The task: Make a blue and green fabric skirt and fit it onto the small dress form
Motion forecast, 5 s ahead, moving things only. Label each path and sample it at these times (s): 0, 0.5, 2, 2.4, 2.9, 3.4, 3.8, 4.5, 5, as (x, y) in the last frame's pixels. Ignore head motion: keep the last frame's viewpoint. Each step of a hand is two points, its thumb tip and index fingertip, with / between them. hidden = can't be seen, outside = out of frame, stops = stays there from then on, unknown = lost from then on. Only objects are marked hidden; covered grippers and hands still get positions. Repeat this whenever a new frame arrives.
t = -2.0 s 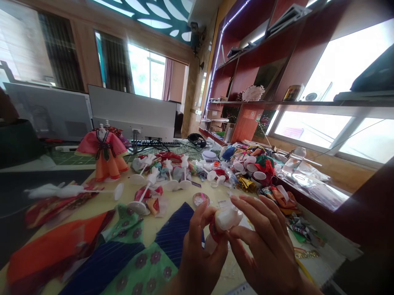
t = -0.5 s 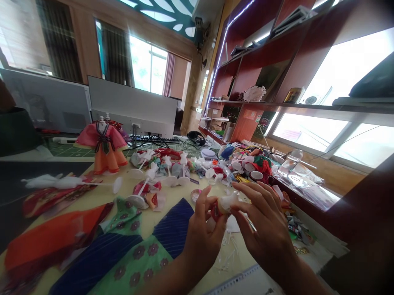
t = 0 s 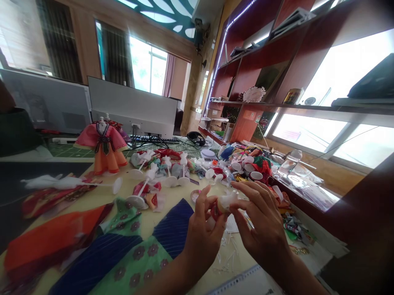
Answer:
left hand: (222, 214)/(210, 188) (222, 212)/(208, 188) (222, 214)/(206, 186) (222, 213)/(205, 186) (221, 214)/(204, 187) (221, 215)/(205, 187) (221, 216)/(205, 189) (224, 217)/(205, 191) (222, 221)/(201, 193)
right hand: (239, 207)/(232, 207) (236, 206)/(232, 206) (235, 214)/(229, 211) (235, 212)/(229, 210) (235, 213)/(229, 212) (235, 212)/(230, 212) (233, 212)/(230, 211) (237, 212)/(243, 203) (247, 214)/(247, 193)

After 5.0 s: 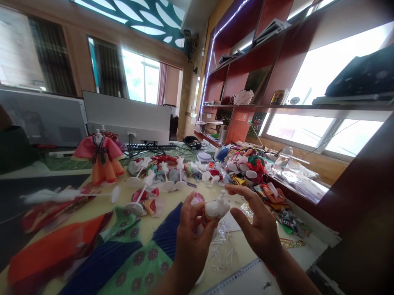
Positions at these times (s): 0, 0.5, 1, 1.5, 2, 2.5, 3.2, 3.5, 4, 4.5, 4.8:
small white dress form with red and yellow bodice: (213, 212) (221, 232) (228, 252) (210, 235) (210, 232) (208, 233) (207, 231) (204, 228) (217, 214) (220, 216) (219, 213)
blue and green fabric skirt: (140, 259) (140, 259) (140, 259) (140, 259) (140, 259) (140, 259) (140, 259) (140, 259) (140, 259) (138, 280) (138, 279)
left hand: (214, 219)/(194, 195) (220, 240)/(211, 223) (229, 243)/(230, 220) (215, 228)/(210, 214) (215, 223)/(208, 212) (212, 220)/(206, 210) (207, 212)/(207, 203) (205, 207)/(205, 199) (168, 233)/(169, 219) outside outside
right hand: (234, 209)/(232, 190) (240, 232)/(240, 230) (244, 231)/(237, 232) (216, 230)/(216, 216) (216, 230)/(216, 210) (218, 216)/(213, 210) (219, 214)/(215, 199) (216, 234)/(211, 223) (205, 235)/(206, 236) stops

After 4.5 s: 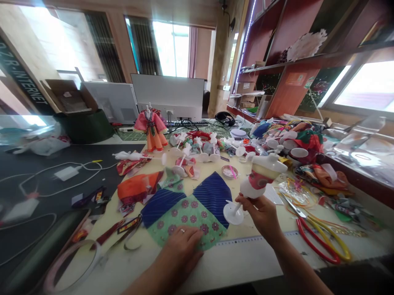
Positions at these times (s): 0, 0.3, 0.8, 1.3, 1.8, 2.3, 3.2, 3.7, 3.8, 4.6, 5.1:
small white dress form with red and yellow bodice: (257, 182) (256, 179) (272, 172) (260, 166) (201, 157) (196, 158) stops
blue and green fabric skirt: (187, 213) (186, 213) (185, 212) (185, 222) (184, 222) (182, 222) (185, 221) (187, 220) (186, 220) (183, 223) (182, 226)
small white strip of tape backing: hidden hidden (232, 218) (232, 218) (232, 218) (232, 218) (235, 216) (253, 207) (279, 205) (228, 201) hidden
left hand: (197, 251)/(206, 237) (200, 253)/(207, 239) (184, 240)/(189, 248) (181, 262)/(184, 273) (187, 267)/(195, 265) (191, 273)/(195, 264) unknown
right hand: (241, 198)/(240, 199) (239, 196)/(239, 198) (253, 187)/(253, 187) (242, 181)/(243, 182) (197, 170)/(198, 173) (191, 170)/(194, 173) (234, 221)/(233, 221) (249, 211)/(247, 211) (263, 206)/(261, 206) (222, 200)/(221, 200) (208, 202)/(206, 203)

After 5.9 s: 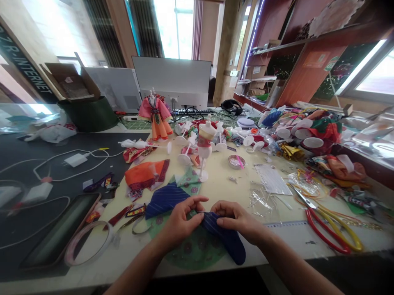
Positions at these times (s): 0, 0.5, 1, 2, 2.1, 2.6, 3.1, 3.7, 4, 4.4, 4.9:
blue and green fabric skirt: (194, 229) (196, 225) (190, 218) (187, 227) (187, 227) (175, 222) (170, 221) (176, 222) (178, 223) (188, 219) (197, 207)
left hand: (203, 213)/(209, 200) (200, 224)/(205, 221) (199, 226)/(205, 229) (169, 226)/(172, 236) (170, 224)/(172, 236) (170, 236)/(165, 251) (171, 234)/(166, 251) (163, 230)/(164, 238) (173, 221)/(172, 229) (161, 202)/(160, 213) (186, 173)/(185, 178)
right hand: (216, 222)/(213, 220) (212, 223)/(210, 226) (209, 231)/(204, 233) (215, 223)/(213, 227) (214, 227)/(211, 231) (188, 273)/(184, 278) outside/(166, 283) (203, 196)/(197, 188) (209, 192)/(209, 196) (245, 189)/(252, 201) (244, 185)/(241, 185)

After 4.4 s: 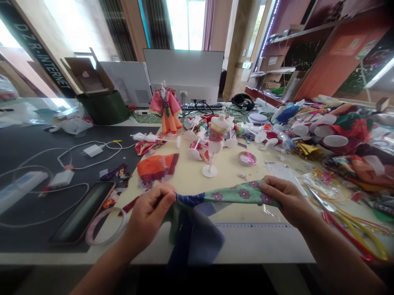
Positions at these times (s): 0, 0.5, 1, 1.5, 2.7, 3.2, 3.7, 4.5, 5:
blue and green fabric skirt: (198, 211) (205, 201) (205, 202) (203, 203) (211, 202) (208, 199) stops
left hand: (173, 194)/(172, 204) (195, 167)/(194, 172) (188, 198)/(188, 205) (191, 201)/(191, 208) (189, 194)/(187, 204) (202, 212)/(200, 227) (224, 228)/(225, 254) (160, 223)/(162, 220) (157, 222)/(158, 220)
right hand: (258, 186)/(265, 198) (255, 183)/(252, 182) (204, 258)/(205, 249) (206, 260)/(205, 252) (268, 208)/(262, 203) (242, 231)/(236, 221) (231, 243)/(224, 242) (252, 149)/(253, 152) (245, 153)/(248, 153)

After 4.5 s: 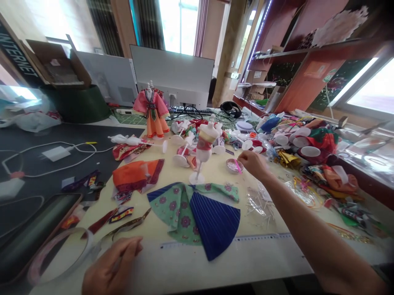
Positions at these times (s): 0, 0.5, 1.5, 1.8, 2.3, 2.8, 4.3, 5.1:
left hand: (136, 246)/(139, 241) (132, 245)/(134, 240) (134, 244)/(135, 241) (134, 245)/(136, 240) (134, 244)/(136, 239) (121, 241)/(128, 236) outside outside
right hand: (240, 157)/(241, 160) (232, 161)/(235, 161) (231, 162)/(233, 162) (232, 161)/(234, 159) (231, 161)/(233, 161) (194, 207)/(192, 211) (247, 203)/(250, 202) (250, 193)/(248, 194)

